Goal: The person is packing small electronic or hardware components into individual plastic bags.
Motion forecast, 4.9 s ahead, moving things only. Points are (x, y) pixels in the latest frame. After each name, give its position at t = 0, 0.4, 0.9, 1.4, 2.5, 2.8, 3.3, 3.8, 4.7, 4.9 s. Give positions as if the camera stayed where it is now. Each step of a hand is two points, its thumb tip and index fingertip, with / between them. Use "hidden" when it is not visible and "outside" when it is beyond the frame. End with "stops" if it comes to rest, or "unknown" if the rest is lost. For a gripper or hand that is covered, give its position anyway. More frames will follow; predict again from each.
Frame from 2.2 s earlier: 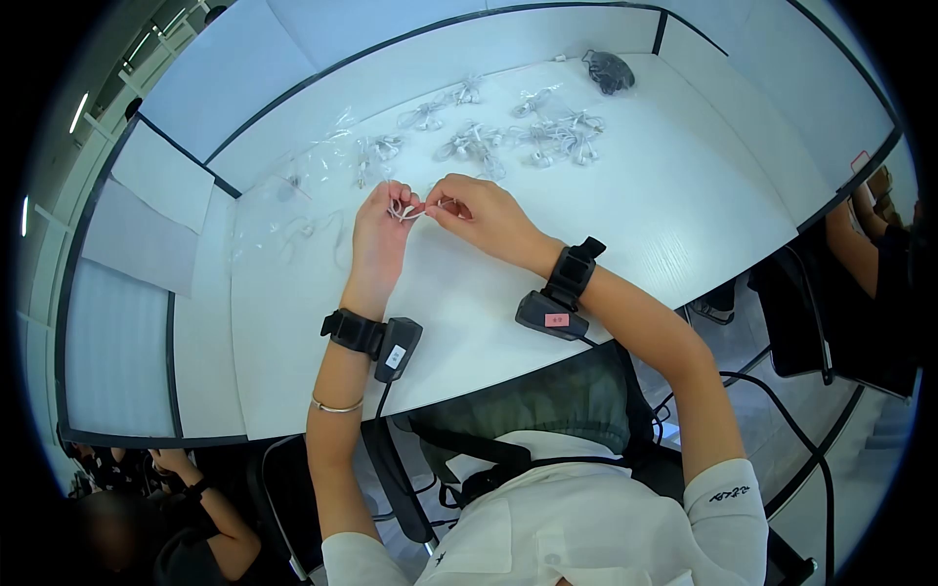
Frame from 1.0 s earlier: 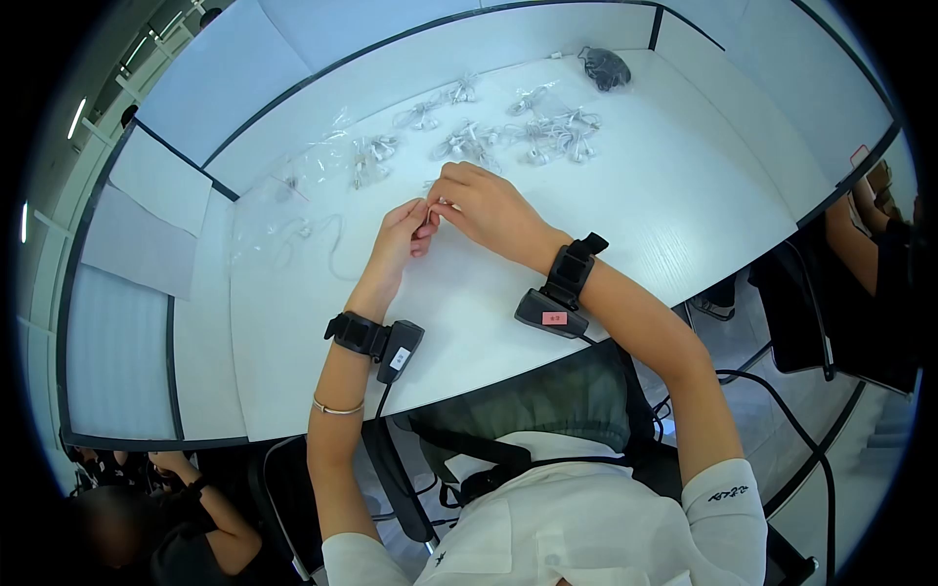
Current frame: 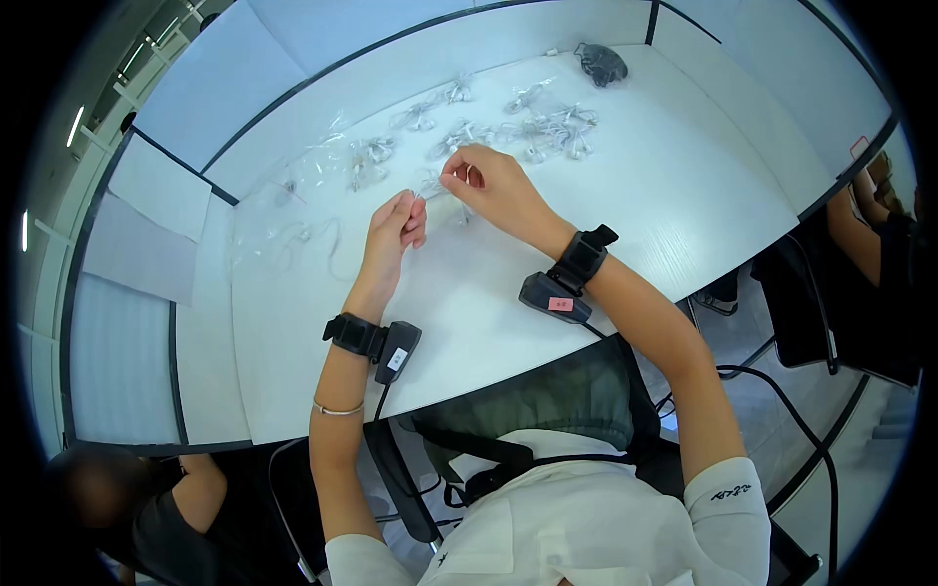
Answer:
white earphone cable: (427, 190) (407, 183) (426, 189) (434, 193) (394, 209) (398, 211) (398, 211) (402, 214) (419, 211) (408, 198)
left hand: (408, 190)/(413, 218) (392, 184)/(405, 210) (417, 192)/(419, 220) (423, 199)/(431, 224) (384, 182)/(393, 203) (384, 183)/(395, 200) (379, 192)/(391, 201) (392, 193)/(405, 200) (409, 196)/(427, 214) (400, 194)/(413, 213)
right hand: (448, 183)/(451, 172) (427, 194)/(428, 199) (439, 183)/(442, 182) (451, 181)/(450, 172) (425, 214)/(423, 209) (412, 236)/(413, 231) (422, 202)/(424, 209) (422, 236)/(429, 235) (424, 225)/(422, 212) (428, 211)/(424, 202)

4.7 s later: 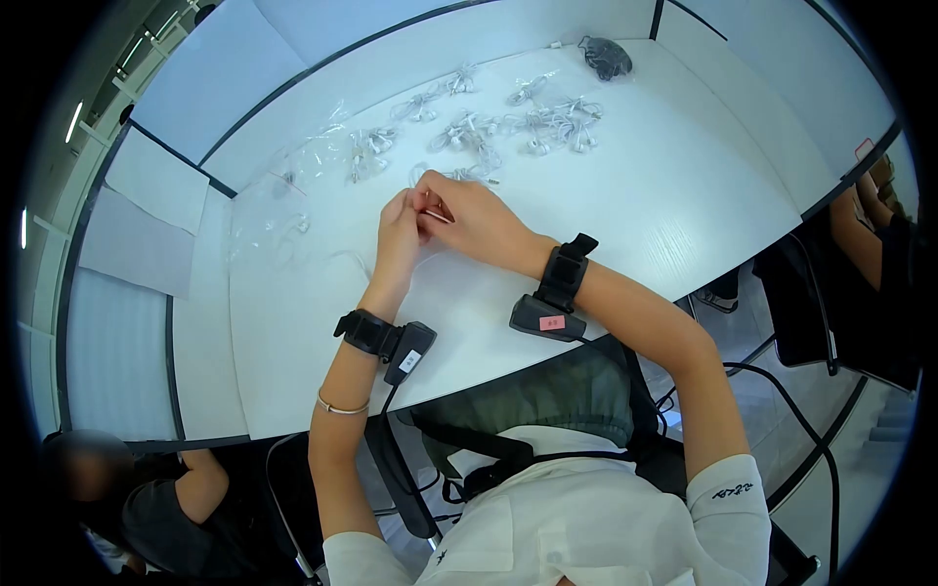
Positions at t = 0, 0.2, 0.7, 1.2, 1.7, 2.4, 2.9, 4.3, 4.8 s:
white earphone cable: (421, 202) (410, 189) (422, 190) (431, 184) (435, 191) (418, 181) (424, 186) (440, 191) (442, 191)
left hand: (411, 188)/(428, 206) (401, 185)/(415, 204) (413, 184)/(428, 205) (421, 189)/(425, 213) (424, 188)/(436, 212) (402, 180)/(409, 205) (415, 183)/(430, 204) (433, 193)/(436, 221) (432, 192)/(428, 223)
right hand: (426, 217)/(424, 204) (431, 202)/(426, 193) (431, 194)/(430, 189) (438, 185)/(440, 164) (441, 185)/(434, 179) (449, 175)/(456, 167) (438, 180)/(443, 181) (451, 178)/(450, 184) (455, 167)/(465, 189)

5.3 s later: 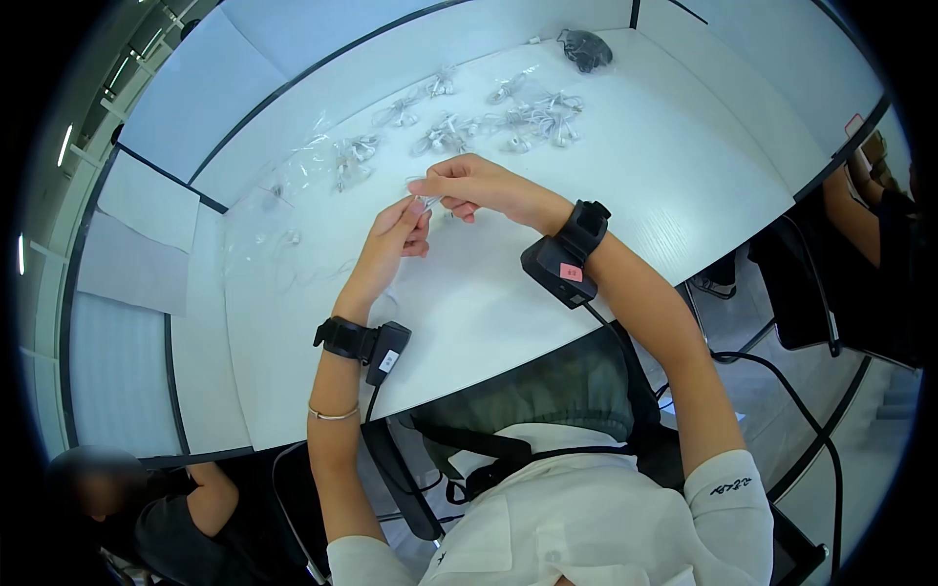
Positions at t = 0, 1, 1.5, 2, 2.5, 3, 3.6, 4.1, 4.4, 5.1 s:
white earphone cable: (425, 202) (428, 218) (428, 216) (431, 217) (433, 218) (436, 214) (403, 210) (380, 211) (386, 214) (402, 207)
left hand: (420, 197)/(422, 226) (426, 195)/(444, 218) (428, 203)/(435, 228) (429, 205)/(447, 225) (430, 212)/(445, 227) (436, 206)/(445, 232) (397, 189)/(406, 212) (363, 187)/(374, 200) (370, 187)/(384, 202) (394, 183)/(415, 207)
right hand: (416, 186)/(461, 198) (418, 184)/(441, 202) (417, 191)/(444, 197) (417, 191)/(443, 199) (419, 193)/(444, 205) (422, 191)/(446, 207) (411, 182)/(426, 192) (409, 203)/(414, 209) (411, 208)/(412, 201) (414, 203)/(404, 191)

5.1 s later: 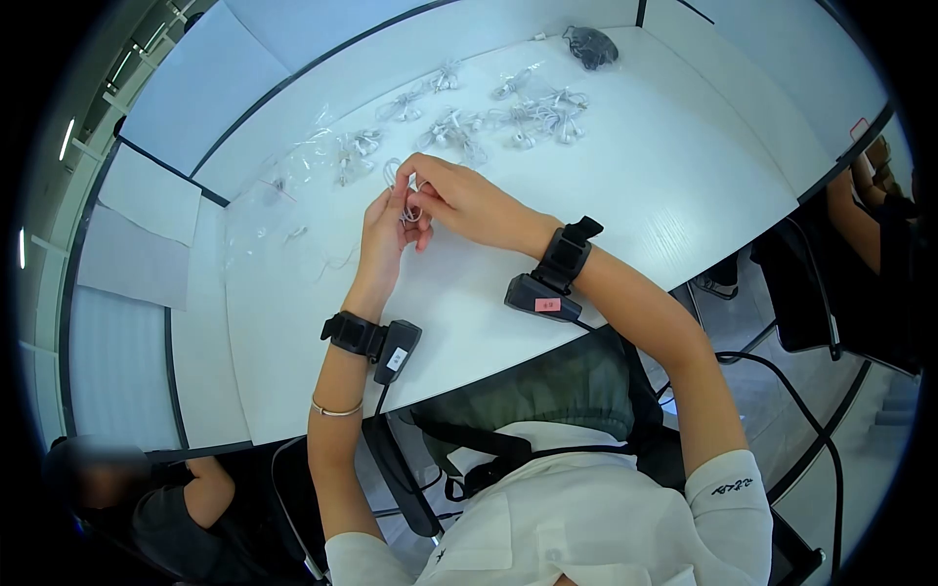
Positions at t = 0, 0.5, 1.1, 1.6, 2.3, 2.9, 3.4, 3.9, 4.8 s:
white earphone cable: (406, 202) (404, 190) (412, 188) (423, 190) (408, 183) (402, 188) (413, 192) (417, 197) (422, 197)
left hand: (397, 178)/(418, 202) (396, 184)/(405, 205) (410, 182)/(423, 200) (423, 190)/(426, 220) (406, 187)/(405, 212) (392, 179)/(397, 207) (406, 186)/(427, 204) (410, 187)/(433, 203) (412, 193)/(411, 226)
right hand: (418, 198)/(407, 186) (417, 185)/(406, 159) (417, 178)/(417, 177) (425, 185)/(426, 179) (434, 172)/(440, 168) (437, 161)/(432, 150) (427, 170)/(417, 155) (420, 182)/(410, 164) (424, 178)/(426, 186)

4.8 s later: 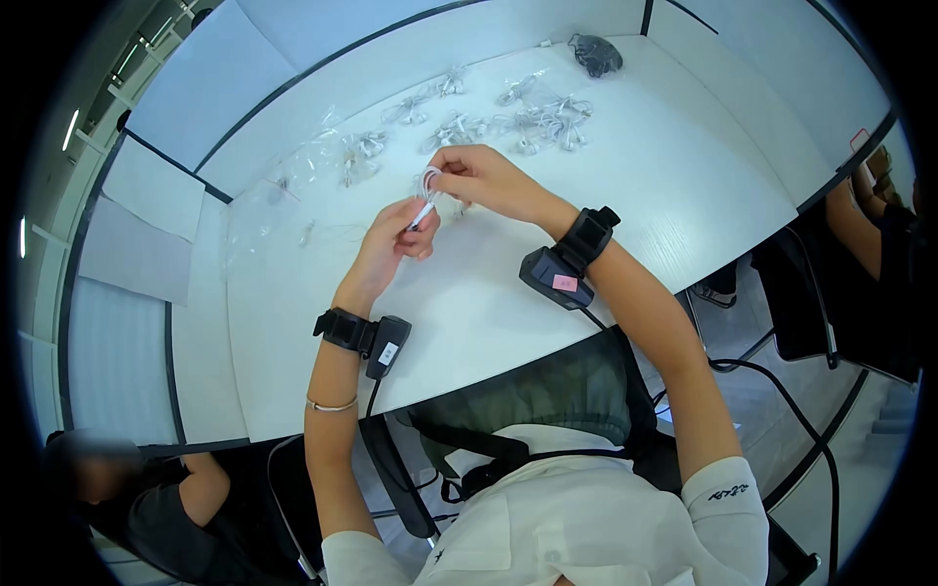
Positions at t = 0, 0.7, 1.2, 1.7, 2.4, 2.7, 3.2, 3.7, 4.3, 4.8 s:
white earphone cable: (427, 199) (432, 187) (438, 182) (436, 190) (438, 188) (427, 181) (349, 206) (338, 182) (394, 203) (406, 188)
left hand: (417, 196)/(415, 228) (426, 181)/(431, 214) (439, 197)/(442, 193) (442, 199)/(436, 194) (438, 200)/(448, 214) (422, 187)/(431, 218) (329, 166)/(343, 191) (313, 173)/(328, 192) (388, 178)/(397, 204) (409, 188)/(410, 217)
right hand: (429, 181)/(431, 189) (443, 153)/(454, 182) (420, 172)/(456, 194) (426, 169)/(452, 189) (429, 176)/(459, 189) (424, 163)/(420, 160) (388, 253)/(393, 258) (410, 207)/(429, 229) (435, 157)/(446, 168) (433, 173)/(454, 185)

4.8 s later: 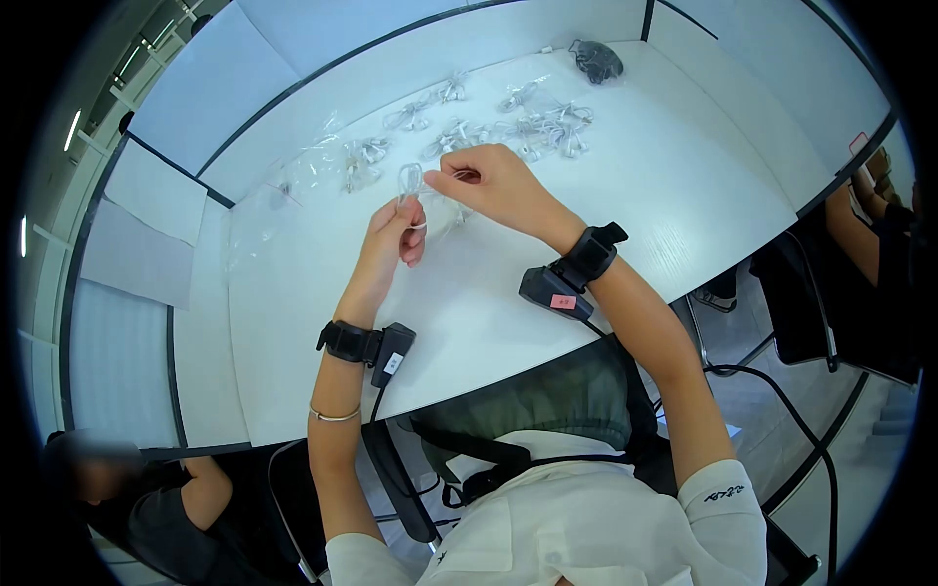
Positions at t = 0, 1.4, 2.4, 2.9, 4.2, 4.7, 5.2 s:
white earphone cable: (409, 195) (405, 198) (419, 199) (439, 211) stops
left hand: (412, 195)/(413, 223) (403, 192)/(420, 219) (418, 202)/(413, 233) (438, 214)/(424, 249) (439, 213)/(457, 232) (433, 205)/(449, 230) (429, 199)/(433, 230)
right hand: (436, 180)/(456, 192) (424, 218)/(433, 223) (430, 210)/(442, 187) (435, 193)/(447, 195) (423, 191)/(433, 197) stops

